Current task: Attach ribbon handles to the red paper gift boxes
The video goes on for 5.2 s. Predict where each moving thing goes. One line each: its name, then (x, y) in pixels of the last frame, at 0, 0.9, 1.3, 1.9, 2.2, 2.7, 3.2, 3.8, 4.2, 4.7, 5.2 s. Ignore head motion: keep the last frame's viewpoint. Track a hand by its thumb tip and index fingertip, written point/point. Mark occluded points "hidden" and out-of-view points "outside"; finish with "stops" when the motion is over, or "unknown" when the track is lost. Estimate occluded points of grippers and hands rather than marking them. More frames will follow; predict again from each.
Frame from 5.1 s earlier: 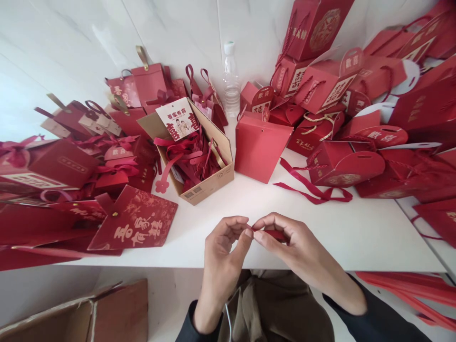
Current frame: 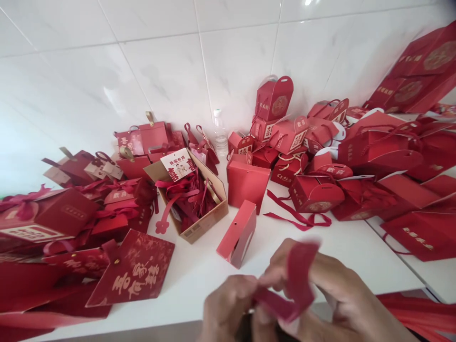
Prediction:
small red paper gift box: (238, 234) (238, 234) (243, 237) (241, 237) (239, 242) (243, 245) (254, 248) (256, 254) stops
dark red ribbon handle: (294, 290) (296, 243) (301, 215) (268, 213) (261, 213) (253, 211) (267, 230) (273, 236) (276, 235) stops
right hand: (273, 297)/(265, 283) (285, 260)/(283, 263) (279, 245)/(276, 243) (258, 239)/(253, 243) (251, 238)/(247, 240) (253, 233)/(253, 237) (267, 258)/(259, 251) (271, 264)/(271, 258) (269, 264)/(270, 257) (270, 263)/(271, 259) (284, 255)/(270, 227)

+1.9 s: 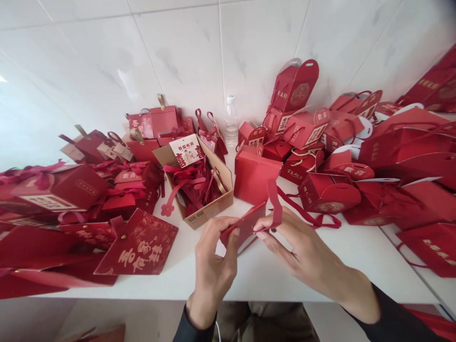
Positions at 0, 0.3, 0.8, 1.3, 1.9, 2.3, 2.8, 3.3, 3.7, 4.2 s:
small red paper gift box: (244, 228) (242, 233) (246, 236) (257, 240) (259, 246) (259, 246) (258, 246) (259, 248) (263, 250) (259, 248)
dark red ribbon handle: (276, 206) (268, 206) (260, 203) (272, 224) (278, 230) (282, 230) (281, 229) (282, 229) (287, 241) (293, 257)
left hand: (234, 229)/(237, 222) (238, 231)/(242, 225) (242, 235)/(248, 231) (262, 253)/(259, 252) (268, 263)/(265, 262) (269, 264)/(265, 262) (268, 263)/(264, 261) (270, 269)/(266, 267) (272, 274)/(267, 271) (274, 275)/(266, 270)
right hand: (262, 232)/(256, 235) (255, 230)/(250, 231) (258, 225)/(258, 229) (270, 252)/(262, 244) (274, 258)/(274, 252) (271, 257)/(273, 251) (273, 257)/(274, 253) (288, 251)/(277, 221) (289, 233)/(268, 211) (276, 248)/(273, 245)

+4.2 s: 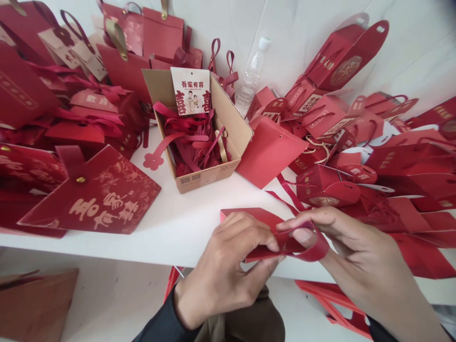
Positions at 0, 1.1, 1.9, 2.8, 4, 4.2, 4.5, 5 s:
dark red ribbon handle: (313, 245) (309, 243) (309, 243) (309, 257) (308, 268) (309, 263) (309, 263) (308, 257)
right hand: (292, 232)/(286, 228) (284, 245)/(287, 238) (286, 242)/(288, 240) (296, 262)/(284, 242) (290, 262)/(281, 243) (293, 264)/(284, 248) (294, 264)/(281, 246) (292, 258)/(288, 250)

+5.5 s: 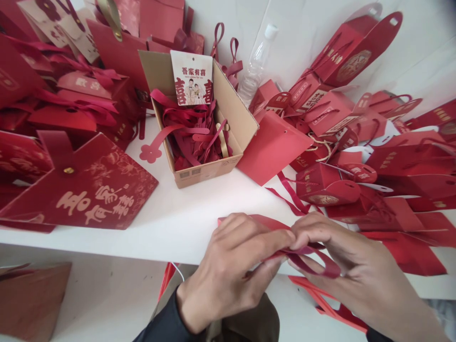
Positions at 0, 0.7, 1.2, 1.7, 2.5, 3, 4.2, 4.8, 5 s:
small red paper gift box: (268, 231) (270, 242) (276, 246) (276, 247) (279, 249) (279, 250) (279, 247) stops
dark red ribbon handle: (315, 263) (321, 285) (328, 309) (330, 320) (335, 316) (332, 304) (337, 307) stops
left hand: (282, 257)/(293, 242) (286, 268)/(287, 252) (283, 274)/(287, 267) (287, 283)/(292, 273) (288, 286)/(290, 281) (288, 284)/(291, 279) (295, 281)/(305, 277) (286, 276)/(303, 291) (289, 275)/(305, 289)
right hand: (288, 262)/(295, 253) (295, 265)/(299, 264) (304, 271)/(305, 278) (311, 278)/(306, 286) (310, 280)/(309, 283) (309, 277)/(308, 277) (313, 285)/(308, 283) (314, 280)/(306, 277) (312, 281)/(305, 276)

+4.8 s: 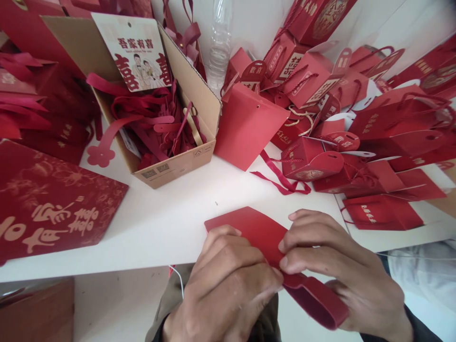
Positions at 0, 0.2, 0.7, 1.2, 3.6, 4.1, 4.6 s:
small red paper gift box: (256, 238) (257, 238) (258, 238) (257, 235) outside (102, 332) (134, 334)
dark red ribbon handle: (318, 299) (317, 299) (316, 293) (304, 264) outside outside (163, 319)
left hand: (263, 271)/(281, 285) (265, 270)/(283, 283) (282, 287)/(284, 277) (270, 264)/(273, 258) outside (89, 338)/(92, 337) outside/(144, 338)
right hand: (293, 269)/(284, 268) (292, 270)/(284, 267) (291, 282)/(288, 269) (284, 261)/(280, 256) unknown

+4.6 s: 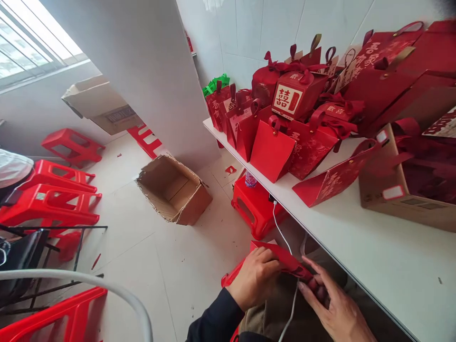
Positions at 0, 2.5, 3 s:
small red paper gift box: (281, 260) (249, 258) (210, 246)
dark red ribbon handle: (306, 278) (256, 275) (198, 250)
left hand: (279, 268)/(292, 271) (225, 264)/(221, 244) (204, 247)/(202, 249)
right hand: (303, 280)/(301, 261) (262, 275)/(255, 272) (260, 260)/(254, 244)

